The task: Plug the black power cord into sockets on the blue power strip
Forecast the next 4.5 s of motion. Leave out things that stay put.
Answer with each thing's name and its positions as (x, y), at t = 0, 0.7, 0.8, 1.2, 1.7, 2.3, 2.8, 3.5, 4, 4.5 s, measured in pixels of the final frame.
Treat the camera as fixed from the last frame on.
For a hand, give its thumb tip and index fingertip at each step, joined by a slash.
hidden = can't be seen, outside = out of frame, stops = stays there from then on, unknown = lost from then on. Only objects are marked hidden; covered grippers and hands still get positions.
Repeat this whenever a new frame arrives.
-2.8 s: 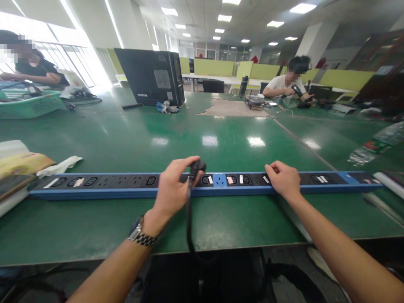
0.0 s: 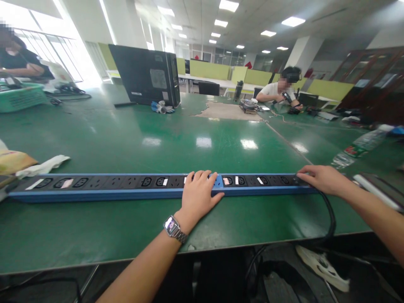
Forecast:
black power cord with plug: (331, 210) (303, 209) (283, 210) (274, 215) (267, 202) (219, 215) (158, 217) (144, 211) (220, 213) (235, 207)
left hand: (222, 193)/(218, 175) (222, 193)/(218, 176) (222, 193)/(218, 175) (223, 193)/(218, 176) (257, 162)/(259, 154) (218, 184)/(225, 174) (174, 167)/(175, 155) (178, 162)/(176, 148) (217, 184)/(224, 175) (227, 173)/(233, 158)
right hand: (298, 176)/(299, 176) (269, 163)/(274, 169) (257, 169)/(262, 174) (250, 174)/(255, 177) (262, 165)/(263, 174) (261, 166)/(264, 175) (261, 167)/(263, 174) (261, 166)/(263, 174) (261, 167)/(263, 174) (260, 157)/(257, 165)

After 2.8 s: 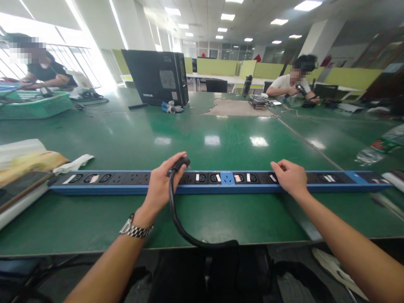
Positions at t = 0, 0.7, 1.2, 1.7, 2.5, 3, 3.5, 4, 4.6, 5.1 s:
black power cord with plug: (173, 210) (161, 204) (232, 209) (247, 204) (297, 209) (284, 210) (356, 211) (346, 205) (288, 212) (292, 197)
left hand: (186, 164)/(186, 152) (190, 159)/(188, 144) (228, 180)/(235, 171) (238, 170)/(244, 154) (241, 187)/(235, 171) (241, 188)/(234, 170) (241, 188)/(234, 170) (241, 188)/(235, 169) (241, 188)/(234, 170) (276, 155)/(279, 143)
right hand: (273, 163)/(276, 171) (273, 162)/(276, 171) (273, 163)/(276, 170) (273, 153)/(269, 161) (274, 172)/(273, 173) (266, 174)/(268, 173) (317, 174)/(317, 171) (313, 165)/(315, 163) (265, 174)/(267, 173) (275, 161)/(277, 170)

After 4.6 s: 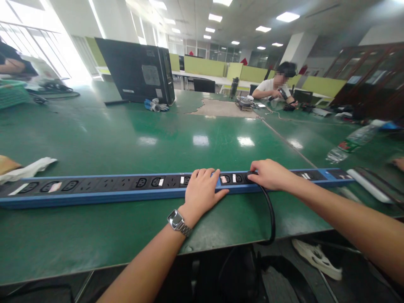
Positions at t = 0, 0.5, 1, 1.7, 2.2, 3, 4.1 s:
black power cord with plug: (271, 210) (274, 197) (203, 209) (180, 215) (168, 218) (215, 210) (281, 192)
left hand: (227, 189)/(221, 171) (259, 156)/(262, 144) (216, 178)/(218, 169) (187, 165)/(183, 152) (175, 186)/(178, 174) (211, 181)/(220, 172) (216, 191)/(208, 170)
right hand: (250, 175)/(252, 173) (260, 161)/(261, 170) (260, 162)/(261, 170) (260, 163)/(262, 172) (259, 163)/(262, 172) (259, 164)/(261, 172) (254, 150)/(253, 139)

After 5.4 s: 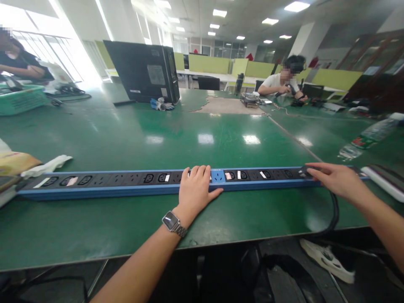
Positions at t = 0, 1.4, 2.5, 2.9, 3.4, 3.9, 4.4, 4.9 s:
black power cord with plug: (336, 209) (275, 204) (217, 208) (227, 209) (159, 213) (205, 203) (223, 207) (272, 198)
left hand: (221, 189)/(211, 168) (260, 184)/(258, 168) (221, 178)/(221, 170) (224, 177)/(226, 167) (177, 179)/(179, 169) (213, 174)/(213, 163) (219, 179)/(224, 169) (252, 163)/(251, 135)
right hand: (307, 170)/(306, 167) (265, 156)/(266, 166) (262, 162)/(265, 170) (262, 162)/(265, 170) (262, 163)/(265, 170) (263, 162)/(265, 169) (263, 163)/(265, 170) (255, 154)/(252, 159)

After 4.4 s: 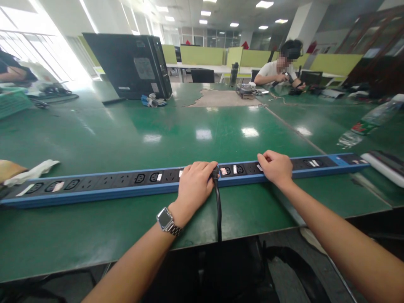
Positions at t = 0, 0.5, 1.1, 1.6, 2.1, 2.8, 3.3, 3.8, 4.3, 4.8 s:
black power cord with plug: (219, 205) (269, 193) (277, 202) (272, 204) (341, 195) (335, 196) (304, 196) (282, 198) (275, 198) (197, 205)
left hand: (214, 175)/(219, 165) (246, 157)/(244, 127) (231, 178)/(225, 167) (231, 179)/(226, 167) (232, 179)/(226, 166) (232, 179)/(226, 165) (232, 180)/(226, 165) (232, 180)/(226, 167) (261, 169)/(264, 164) (213, 169)/(213, 158)
right hand: (260, 156)/(262, 163) (249, 148)/(247, 153) (247, 167)/(252, 169) (248, 167)/(248, 164) (299, 148)/(304, 149) (295, 162)/(305, 163) (266, 156)/(273, 163) (249, 161)/(259, 165) (264, 146)/(269, 159) (261, 150)/(268, 162)

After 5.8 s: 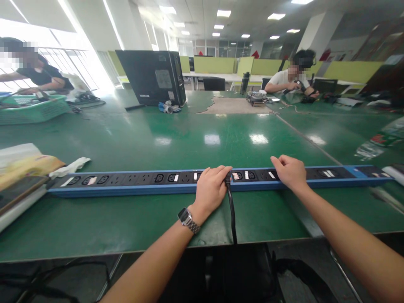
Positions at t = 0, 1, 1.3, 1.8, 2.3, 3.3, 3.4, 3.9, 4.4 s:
black power cord with plug: (232, 208) (179, 209) (199, 204) (225, 204) (229, 209) (285, 208) (282, 209) (359, 204) (355, 207)
left hand: (229, 174)/(232, 164) (189, 182)/(192, 172) (209, 176)/(210, 165) (228, 176)/(228, 168) (225, 182)/(235, 171) (243, 186)/(237, 169) stops
right hand: (273, 158)/(279, 169) (273, 158)/(279, 169) (272, 158)/(279, 169) (272, 159)/(279, 169) (272, 159)/(277, 169) (261, 170)/(265, 172) (259, 172)/(263, 172) (309, 159)/(313, 159) (313, 171)/(314, 170)

